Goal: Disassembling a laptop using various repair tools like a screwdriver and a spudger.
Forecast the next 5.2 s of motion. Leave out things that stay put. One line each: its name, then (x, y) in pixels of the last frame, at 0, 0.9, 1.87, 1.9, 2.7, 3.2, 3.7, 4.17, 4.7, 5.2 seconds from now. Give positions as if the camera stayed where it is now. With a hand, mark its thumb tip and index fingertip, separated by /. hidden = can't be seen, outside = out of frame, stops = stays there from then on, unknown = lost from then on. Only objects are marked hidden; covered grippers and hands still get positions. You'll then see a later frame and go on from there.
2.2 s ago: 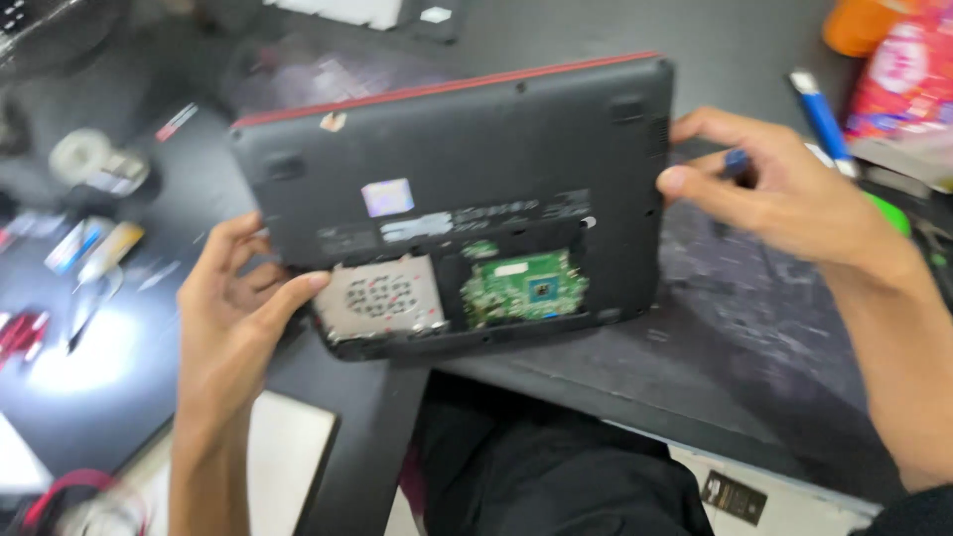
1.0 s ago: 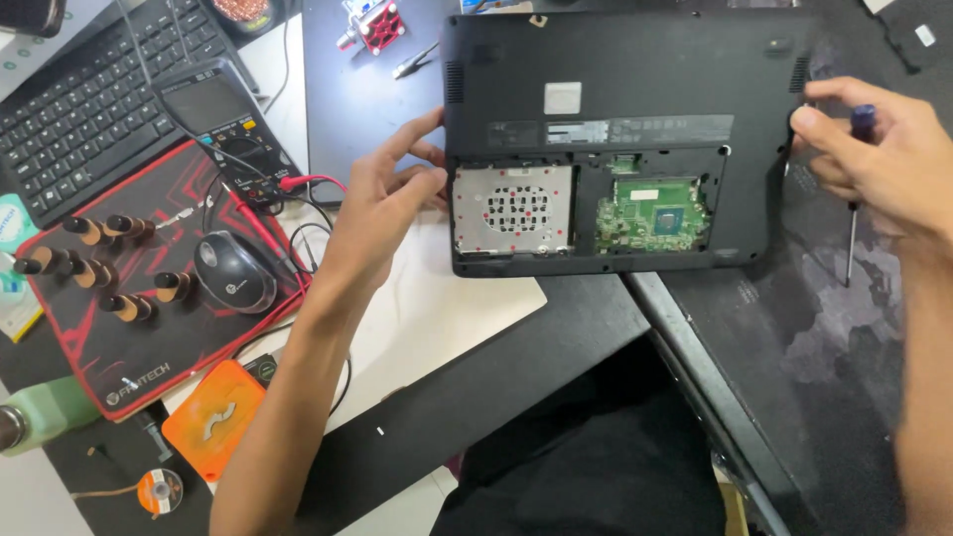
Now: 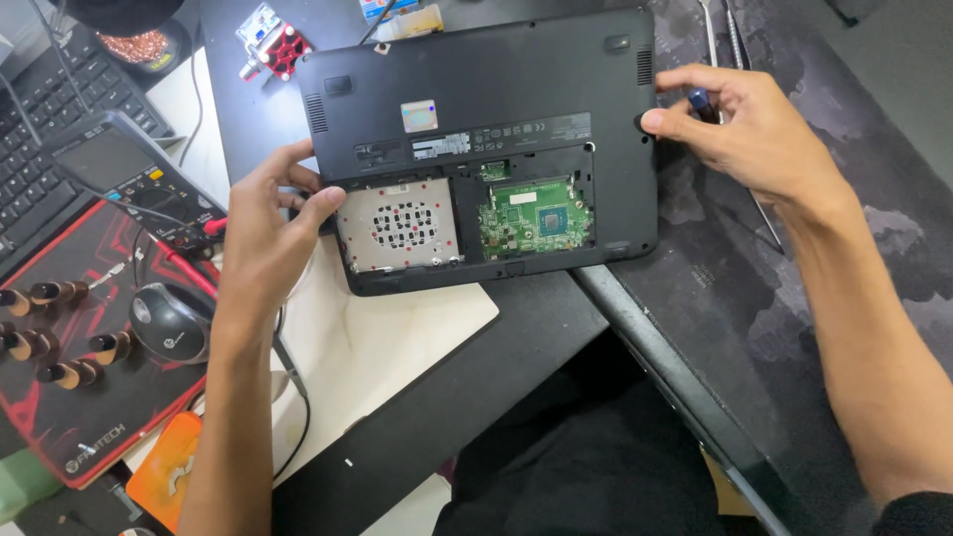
black and red laptop: (484, 152) (485, 168) (452, 151) (454, 153) (455, 153) (455, 144) stops
blue-capped screwdriver: (724, 152) (711, 146) (546, 228) (543, 229) (484, 227) (504, 245) (496, 242) (486, 273) (485, 274) (496, 248)
left hand: (342, 193)/(328, 138) (336, 201)/(315, 162) (491, 270)/(470, 238) (491, 270)/(471, 239) (493, 269)/(478, 246) (490, 266)/(477, 241) (493, 265)/(477, 241) (487, 261)/(474, 236) stops
right hand: (650, 125)/(650, 87) (632, 110)/(630, 83) (559, 228)/(628, 183) (559, 229)/(624, 186) (494, 249)/(513, 194) (503, 264)/(535, 217) (497, 268)/(526, 220) (494, 313)/(513, 270) (478, 309)/(511, 270) (503, 273)/(534, 226)

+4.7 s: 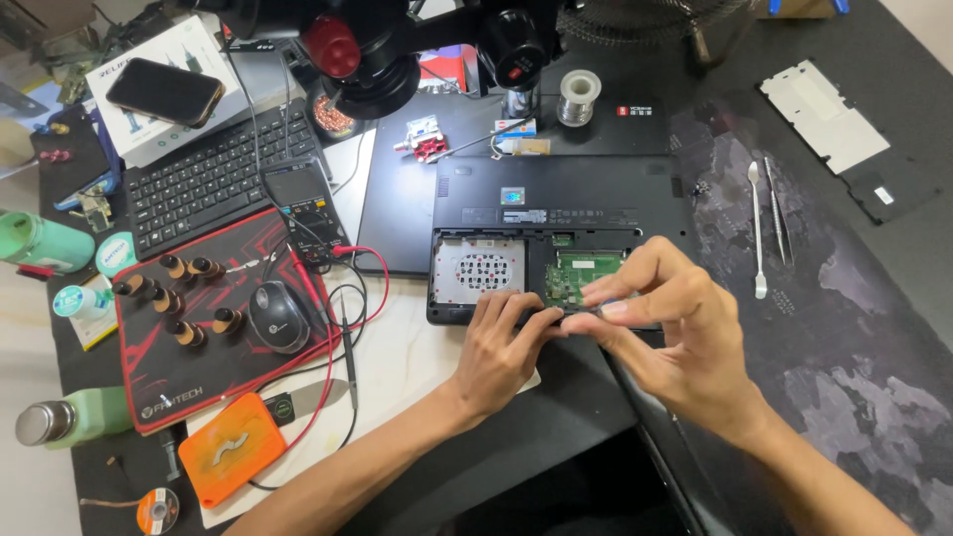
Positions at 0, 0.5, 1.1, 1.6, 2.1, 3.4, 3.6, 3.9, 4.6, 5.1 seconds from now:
blue-capped screwdriver: (593, 313) (596, 303) (592, 310) (593, 315) (590, 308) (692, 283) (770, 334) (755, 333) (777, 347) (772, 344)
left hand: (555, 332)/(556, 308) (558, 332)/(556, 308) (563, 335)/(559, 309) (561, 333)/(559, 311) (561, 332)/(560, 310) (558, 327)/(548, 320) (550, 312)/(540, 311) (646, 241)/(645, 231) (684, 173)/(699, 163) (688, 172)/(682, 176)
right hand: (577, 340)/(617, 310) (594, 325)/(631, 292) (600, 329)/(627, 297) (590, 345)/(623, 308) (595, 335)/(618, 299) (708, 299)/(726, 267) (697, 329)/(703, 287) (678, 345)/(679, 294) (687, 348)/(692, 291) (685, 345)/(689, 288)

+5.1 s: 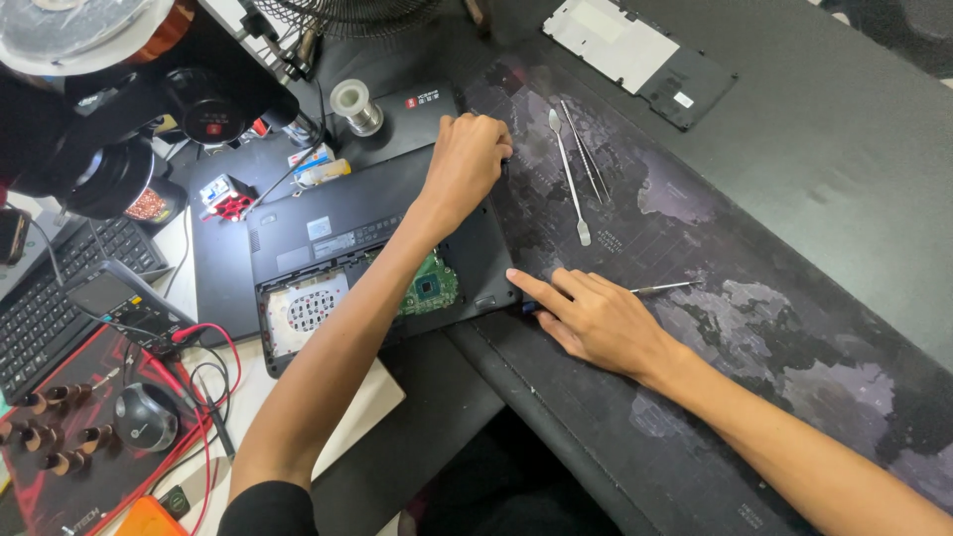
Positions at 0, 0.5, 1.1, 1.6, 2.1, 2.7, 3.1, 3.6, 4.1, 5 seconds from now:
black and red laptop: (381, 256) (381, 256) (381, 256) (391, 273) (399, 290) (403, 300) (378, 349) (353, 328) (333, 322) (303, 373)
blue-capped screwdriver: (610, 296) (615, 292) (649, 280) stops
left hand: (506, 146)/(504, 151) (474, 172)/(485, 142) (450, 394)/(459, 379) (391, 375)/(420, 357) (358, 352)/(387, 335) (358, 356)/(381, 344) (311, 387)/(340, 375) (264, 322)/(257, 282) (275, 338)/(291, 270) (372, 361)/(398, 323)
right hand: (540, 321)/(512, 269) (547, 314)/(529, 262) (570, 255)/(561, 235) (530, 285)/(538, 249) (517, 348)/(532, 302) (359, 395)/(301, 353) (502, 317)/(505, 271) (461, 435)/(466, 391) (491, 447)/(469, 434) (590, 187)/(592, 158)

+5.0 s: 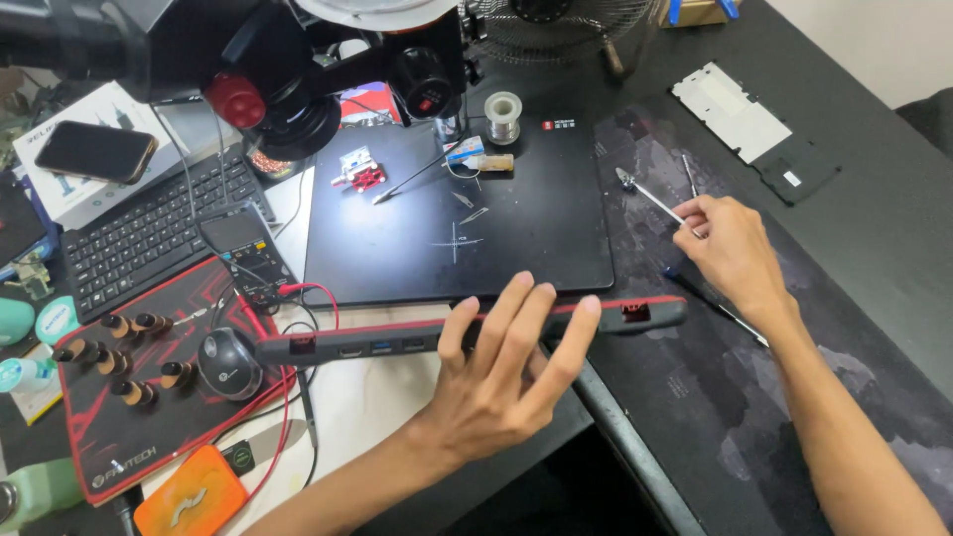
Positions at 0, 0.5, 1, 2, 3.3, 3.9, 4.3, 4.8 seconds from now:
black and red laptop: (469, 333) (466, 329) (472, 326) (476, 307) (473, 344) (430, 372) (423, 380) (428, 370)
metal spudger: (667, 210) (706, 210) (753, 158) (825, 319) (782, 304) (631, 356) (567, 337) (555, 388)
left hand: (533, 335)/(586, 302) (567, 338)/(584, 319) (581, 327)/(601, 317) (587, 336)/(602, 318) (461, 360)/(472, 355) (466, 380)/(398, 374) (445, 379)/(388, 368) (411, 357)/(394, 361)
right hand: (683, 233)/(688, 208) (728, 230)/(725, 214) (740, 222)/(725, 209) (773, 315)/(827, 286) (767, 301)/(772, 284) (590, 359)/(601, 351) (488, 355)/(497, 322) (475, 368)/(482, 345)

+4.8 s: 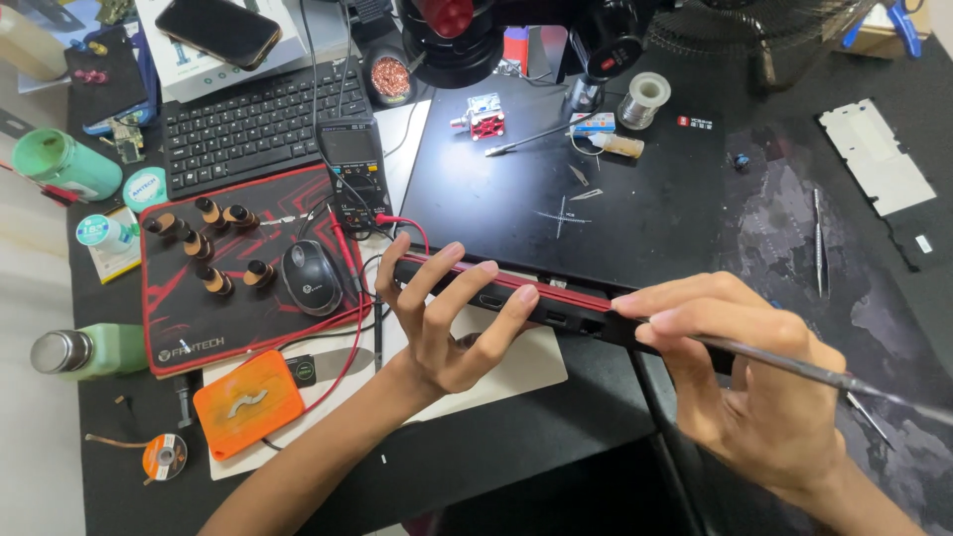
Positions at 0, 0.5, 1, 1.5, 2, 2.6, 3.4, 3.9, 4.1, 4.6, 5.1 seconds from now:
black and red laptop: (588, 316) (599, 313) (611, 295) (609, 292) (585, 291) (586, 287) (613, 276) (622, 274) stops
metal spudger: (797, 368) (775, 170) (701, 148) (647, 116) (594, 132) (565, 109) (593, 94) (805, 280) (822, 324) (829, 315) (831, 316)
left hand: (534, 300)/(531, 298) (536, 305)/(525, 292) (528, 286)/(497, 256) (517, 273)/(471, 235) (520, 275)/(470, 240) (514, 269)/(470, 234) (514, 263)/(473, 225) stops
right hand: (647, 326)/(683, 303) (651, 255)/(675, 231) (592, 231)/(614, 193) (551, 209)/(577, 173) (519, 199)/(547, 166) (522, 168)/(546, 139) (522, 170)/(550, 143) (855, 306)/(928, 282) (803, 312)/(867, 288) (765, 263)/(840, 259) (761, 262)/(830, 264)

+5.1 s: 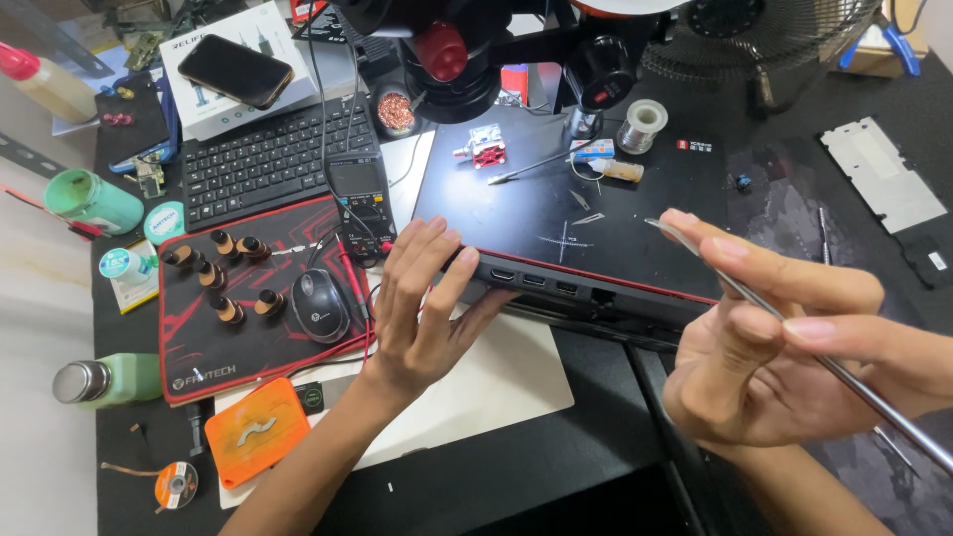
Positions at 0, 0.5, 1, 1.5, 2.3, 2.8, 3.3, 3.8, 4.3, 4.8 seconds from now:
black and red laptop: (625, 304) (629, 306) (631, 309) (635, 311) (627, 306) (595, 292) (610, 280) (608, 272) (604, 255) (580, 263)
metal spudger: (816, 351) (803, 346) (814, 339) (818, 343) (946, 306) (802, 299) stops
left hand: (513, 288)/(470, 254) (514, 286)/(466, 256) (517, 288)/(470, 259) (518, 287)/(470, 261) (517, 283)/(471, 257) (512, 280)/(460, 245) (514, 263)/(459, 231) (521, 256)/(465, 213) (531, 214)/(477, 167) (524, 204)/(480, 175)
right hand: (751, 295)/(819, 298) (705, 284)/(787, 290) (696, 272)/(769, 269) (693, 275)/(755, 263) (868, 276)/(900, 257) (804, 356)/(787, 312) (742, 355)/(785, 332) (762, 327)/(784, 331) (748, 260)/(769, 269) (705, 252)/(720, 258)

